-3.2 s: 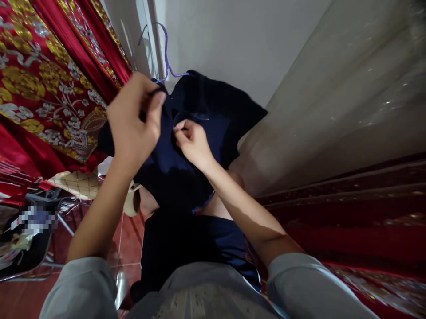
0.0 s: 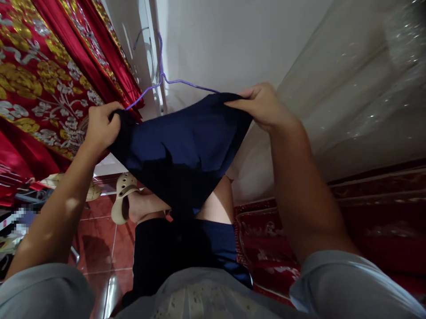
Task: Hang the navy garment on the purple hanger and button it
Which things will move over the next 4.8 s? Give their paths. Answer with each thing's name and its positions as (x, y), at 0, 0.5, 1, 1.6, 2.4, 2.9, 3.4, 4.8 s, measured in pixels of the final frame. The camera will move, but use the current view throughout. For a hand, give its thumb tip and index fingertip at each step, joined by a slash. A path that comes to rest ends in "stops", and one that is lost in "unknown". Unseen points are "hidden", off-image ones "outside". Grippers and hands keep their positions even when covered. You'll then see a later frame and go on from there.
navy garment: (181, 149) (192, 145) (181, 149) (148, 168) (168, 151) (168, 144) (172, 150) (176, 148)
purple wire hanger: (162, 82) (163, 80) (165, 85) (102, 94) (139, 83) (149, 81) (156, 80) (156, 86)
left hand: (119, 116)/(126, 116) (129, 109)/(123, 122) (129, 111)/(126, 117) (126, 99)/(131, 95) (109, 90)/(104, 86) (157, 153)/(161, 141) (168, 175)/(165, 173) (177, 179)/(181, 181)

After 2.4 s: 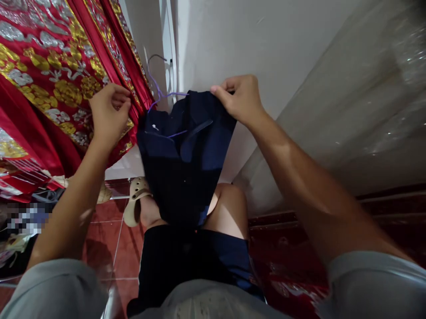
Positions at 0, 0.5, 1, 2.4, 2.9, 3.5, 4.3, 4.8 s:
navy garment: (183, 158) (183, 151) (185, 157) (191, 156) (191, 154) (188, 156) (194, 154) (194, 161)
purple wire hanger: (162, 97) (170, 95) (176, 94) (177, 100) stops
left hand: (135, 102)/(132, 98) (172, 160)/(176, 148) (180, 182)/(177, 180) (191, 186)/(195, 187) (190, 191)/(198, 189) (181, 161)/(182, 165) (181, 99)/(186, 105) (183, 103)/(182, 107)

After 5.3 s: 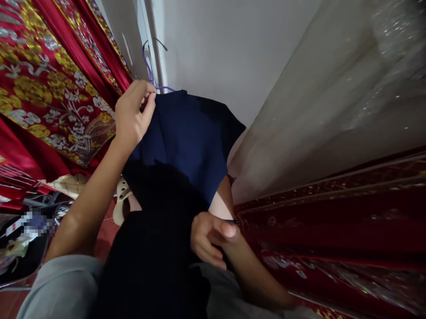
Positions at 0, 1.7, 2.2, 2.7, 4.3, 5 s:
navy garment: (176, 164) (169, 177) (167, 202) (193, 163) (175, 146) (176, 144)
purple wire hanger: (152, 83) (152, 83) (152, 83) (152, 83) (150, 93) (152, 89)
left hand: (156, 96)/(159, 92) (141, 130)/(136, 129) (156, 168)/(153, 158) (163, 186)/(161, 188) (137, 109)/(135, 109) (140, 106)/(136, 112)

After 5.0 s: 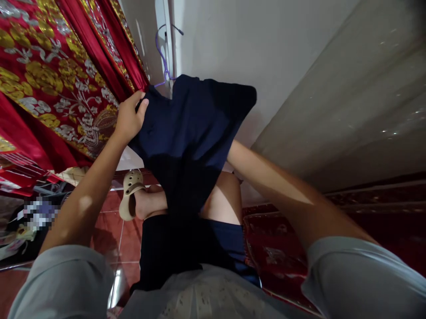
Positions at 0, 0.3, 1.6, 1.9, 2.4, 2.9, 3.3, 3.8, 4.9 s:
navy garment: (186, 142) (184, 142) (176, 138) (173, 147) (169, 151) (171, 148) (166, 151) (180, 147) (180, 145)
purple wire hanger: (167, 81) (167, 80) (182, 63) (180, 80) stops
left hand: (151, 99)/(147, 106) (143, 107)/(139, 106) (140, 154)/(146, 150) (146, 169)/(147, 166) (151, 179)/(147, 173) unknown

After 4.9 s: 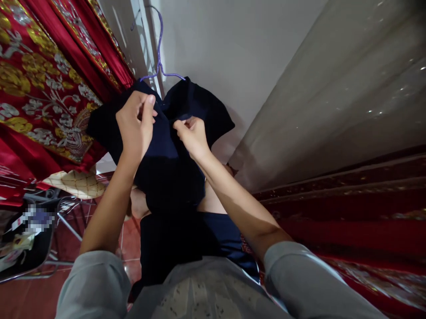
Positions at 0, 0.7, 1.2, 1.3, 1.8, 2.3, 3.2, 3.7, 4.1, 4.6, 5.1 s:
navy garment: (168, 142) (169, 146) (172, 145) (174, 144) (178, 130) (174, 138) (171, 141) (173, 142) (170, 142) (169, 143) (159, 146)
left hand: (154, 96)/(152, 106) (181, 115)/(177, 115) (188, 109)/(172, 112) (185, 99)/(165, 111) (170, 62)/(150, 89) (179, 95)/(162, 107) (171, 135)/(170, 140) (170, 132)/(168, 134) (172, 127)/(166, 129) (168, 99)/(156, 111) (83, 79)/(88, 98)
right hand: (172, 121)/(182, 130) (168, 117)/(180, 127) (172, 114)/(179, 124) (172, 112)/(178, 123) (170, 132)/(173, 141) (161, 120)/(176, 130) (160, 111)/(170, 124) (158, 123)/(168, 134) (161, 98)/(163, 110) (161, 108)/(170, 119) (169, 138)/(175, 144)

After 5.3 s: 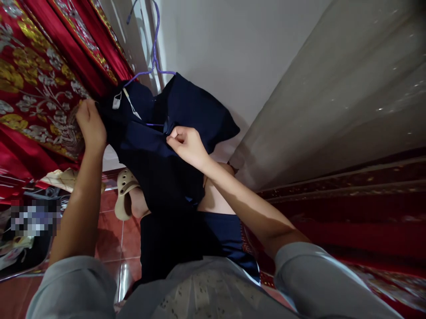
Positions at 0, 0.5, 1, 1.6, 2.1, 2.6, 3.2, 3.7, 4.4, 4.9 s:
navy garment: (166, 142) (174, 143) (176, 140) (177, 141) (178, 140) (176, 142) (177, 140) (174, 141) stops
left hand: (88, 100)/(94, 109) (172, 119)/(157, 134) (167, 105)/(165, 111) (170, 138)/(171, 145) (162, 123)/(160, 131) (173, 121)/(179, 122) (180, 120)/(185, 119) (175, 121)/(181, 124) (178, 126)/(183, 129) (174, 121)/(179, 119)
right hand: (168, 139)/(174, 145) (168, 149)/(173, 154) (170, 151)/(175, 157) (169, 158)/(172, 163) (167, 163)/(172, 167) (180, 119)/(181, 121) (191, 109)/(187, 120) (184, 116)/(187, 127) (193, 117)/(192, 123) (174, 125)/(178, 131)

